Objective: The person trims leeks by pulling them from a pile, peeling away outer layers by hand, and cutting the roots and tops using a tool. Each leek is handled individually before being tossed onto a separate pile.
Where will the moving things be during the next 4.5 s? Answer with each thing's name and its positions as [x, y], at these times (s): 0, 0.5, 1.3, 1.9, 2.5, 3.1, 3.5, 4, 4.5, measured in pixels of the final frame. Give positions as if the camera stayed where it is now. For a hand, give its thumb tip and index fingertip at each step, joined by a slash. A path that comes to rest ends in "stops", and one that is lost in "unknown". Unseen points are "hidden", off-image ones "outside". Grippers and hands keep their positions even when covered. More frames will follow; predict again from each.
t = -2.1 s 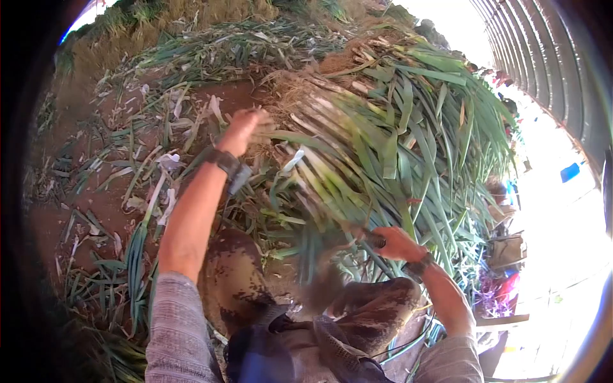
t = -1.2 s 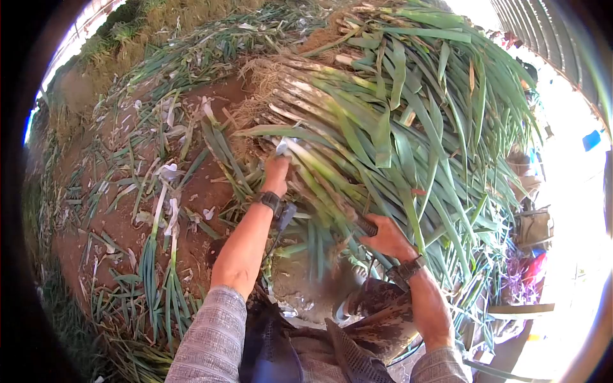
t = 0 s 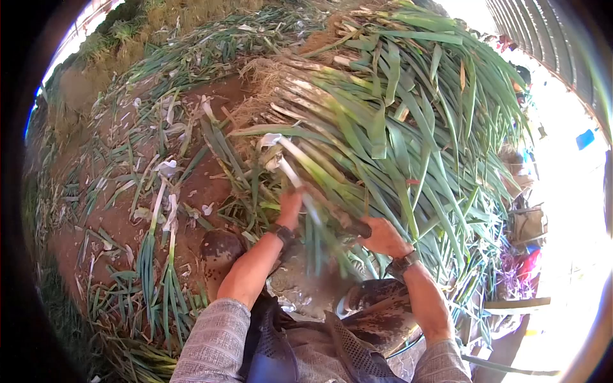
black-handled trimming knife: [348, 222] [339, 225] [338, 228] [329, 229] [327, 236] [328, 238] [335, 228] [332, 216] [308, 201]
leek with long white stalk: [318, 211] [331, 241] [320, 238] [294, 216] [252, 202] [249, 184] [233, 177] [129, 185] [166, 219]
left hand: [303, 183]/[302, 182] [310, 209]/[315, 209] [298, 197]/[305, 201] [277, 191]/[281, 187] [195, 132]/[209, 145] [241, 148]/[247, 159] [220, 138]/[225, 144] [129, 150]/[124, 155] [253, 163]/[252, 165]
right hand: [358, 237]/[359, 222] [353, 238]/[352, 221] [352, 241]/[350, 221] [343, 242]/[341, 226] [348, 247]/[341, 234] [347, 249]/[341, 233] [351, 241]/[348, 228] [349, 231]/[349, 222] [324, 213]/[322, 199]

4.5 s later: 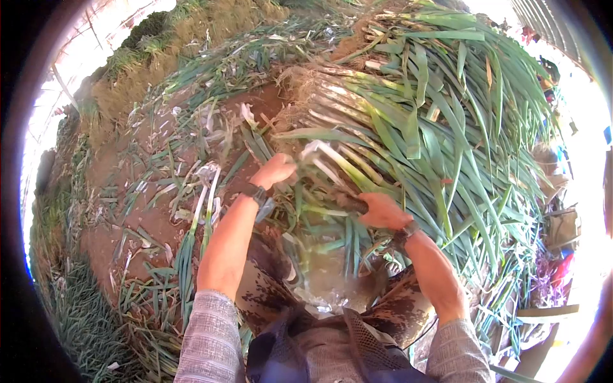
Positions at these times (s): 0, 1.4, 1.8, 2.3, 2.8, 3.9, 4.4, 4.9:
black-handled trimming knife: [347, 201] [392, 233] [391, 223] [387, 223] [389, 222] [368, 201] [357, 198] [408, 138]
short leek piece: [347, 189] [344, 195] [329, 207] [146, 93] hidden hidden hidden hidden
thick leek with bushy roots: [356, 176] [356, 176] [356, 176] [356, 176] [347, 184] [362, 226] [358, 225] [347, 229]
leek with dirt-streaked skin: hidden hidden hidden hidden hidden [377, 185] [378, 190] [419, 174]
left hand: [294, 165]/[293, 167] [331, 177]/[336, 179] [323, 192]/[326, 197] [127, 81]/[118, 86] [335, 172]/[333, 175] [354, 215]/[355, 212] [350, 208]/[349, 199] [343, 225]/[339, 221]
right hand: [362, 212]/[360, 199] [405, 244]/[404, 231] [403, 237]/[402, 221] [399, 234]/[396, 223] [397, 238]/[398, 225] [371, 213]/[371, 196] [359, 210]/[363, 192] [383, 168]/[386, 159]

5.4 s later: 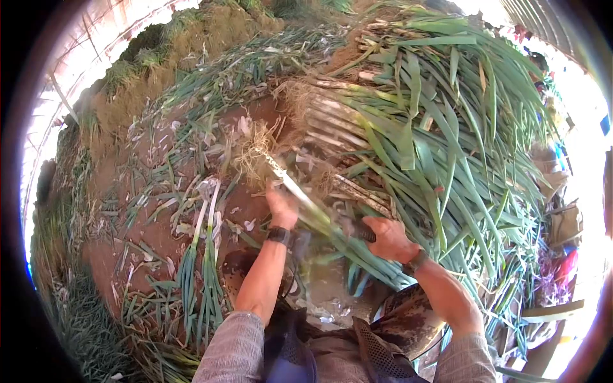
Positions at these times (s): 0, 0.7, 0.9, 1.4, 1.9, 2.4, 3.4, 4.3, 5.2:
black-handled trimming knife: [351, 228] [359, 222] [363, 228] [352, 216] [355, 211] [359, 217] [355, 223] [376, 240] [374, 242]
thick leek with bushy roots: [321, 217] [341, 226] [331, 220] [344, 224] [338, 228] [332, 233] [334, 227] [333, 212] [297, 195]
left hand: [269, 172]/[284, 166] [310, 189]/[309, 185] [290, 176]/[299, 175] [301, 173]/[312, 169] [293, 171]/[308, 182] [293, 175]/[301, 191] [288, 165]/[300, 171] [309, 179]/[312, 182] [294, 171]/[296, 177]
right hand: [364, 237]/[364, 218] [373, 232]/[374, 213] [375, 240]/[373, 223] [366, 225]/[366, 206] [368, 226]/[366, 207] [372, 235]/[370, 215] [368, 238]/[368, 215] [396, 250]/[391, 232] [393, 256]/[387, 240]

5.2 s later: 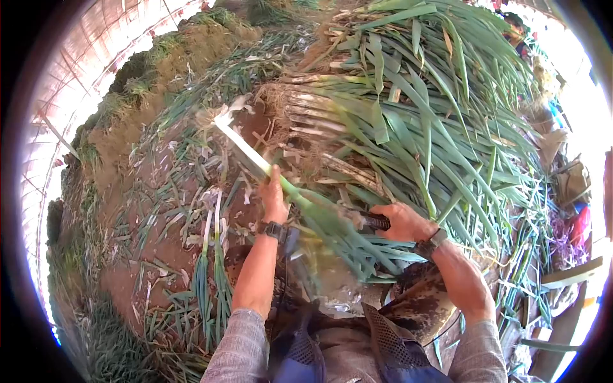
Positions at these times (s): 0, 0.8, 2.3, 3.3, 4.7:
black-handled trimming knife: [360, 218] [364, 211] [439, 224] [402, 223] [412, 220]
thick leek with bushy roots: [288, 188] [277, 193] [213, 237] stops
leek with dirt-streaked skin: [377, 187] [377, 187] [377, 187] [354, 172] [341, 167]
left hand: [275, 163]/[279, 169] [255, 161]/[268, 167] [353, 165]/[353, 165] [341, 165]/[344, 166] [307, 149]/[318, 151]
right hand: [381, 230]/[373, 214] [381, 224]/[376, 205] [444, 239]/[446, 224] [413, 234]/[414, 216] [417, 237]/[418, 219]

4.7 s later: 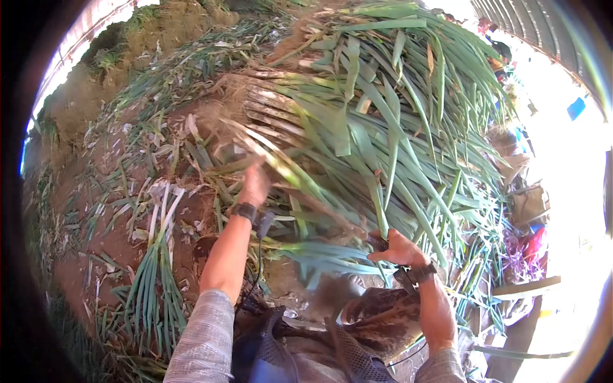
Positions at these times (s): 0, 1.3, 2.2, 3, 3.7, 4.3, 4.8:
black-handled trimming knife: [367, 237] [341, 216] [334, 216] [339, 196] [347, 197] [303, 226] [301, 210]
leek with dirt-streaked skin: [297, 178] [309, 194] [298, 199] [286, 223] [268, 223] [265, 213] [261, 219]
left hand: [261, 151]/[273, 155] [284, 176]/[301, 174] [280, 176]/[283, 174] [279, 216]/[279, 215] [264, 207]/[270, 213] [234, 168]/[260, 183] [243, 171]/[251, 193]
right hand: [371, 255]/[373, 235] [346, 234]/[348, 214] [341, 229]/[343, 211] [349, 211]/[352, 196] [354, 217]/[358, 201] [324, 238]/[319, 217] [313, 227]/[312, 202]

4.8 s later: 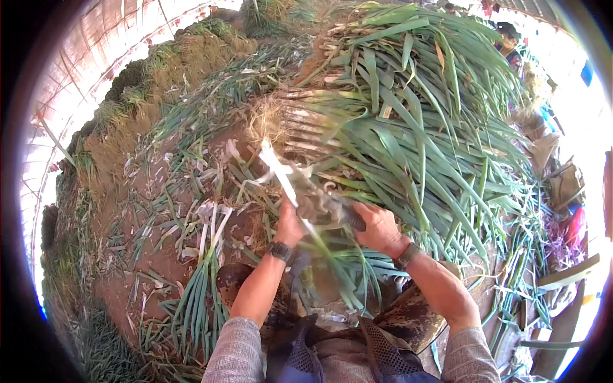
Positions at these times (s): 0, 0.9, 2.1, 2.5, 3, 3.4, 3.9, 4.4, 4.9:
black-handled trimming knife: [343, 211] [346, 207] [362, 235] [375, 257] [373, 255] [366, 252] [359, 243] [352, 229] [344, 216]
leek with dirt-streaked skin: [308, 228] [310, 231] [234, 199] [187, 230] [202, 248] stops
slender leek with brown skin: hidden hidden hidden [326, 253] [326, 253] [328, 254] [307, 238] [275, 195] [292, 170]
left hand: [288, 182]/[297, 201] [293, 188]/[306, 198] [197, 151]/[218, 160] [206, 175]/[203, 177] [327, 248]/[331, 252] [329, 253]/[333, 254] [306, 235]/[307, 233] [274, 189]/[278, 186] [284, 166]/[295, 164]
right hand: [355, 225]/[352, 203] [362, 222]/[352, 196] [379, 240]/[375, 228] [394, 261]/[391, 255] [391, 261]/[389, 255] [377, 257]/[376, 247] [369, 247]/[367, 237] [365, 240]/[361, 223] [360, 229]/[356, 209]

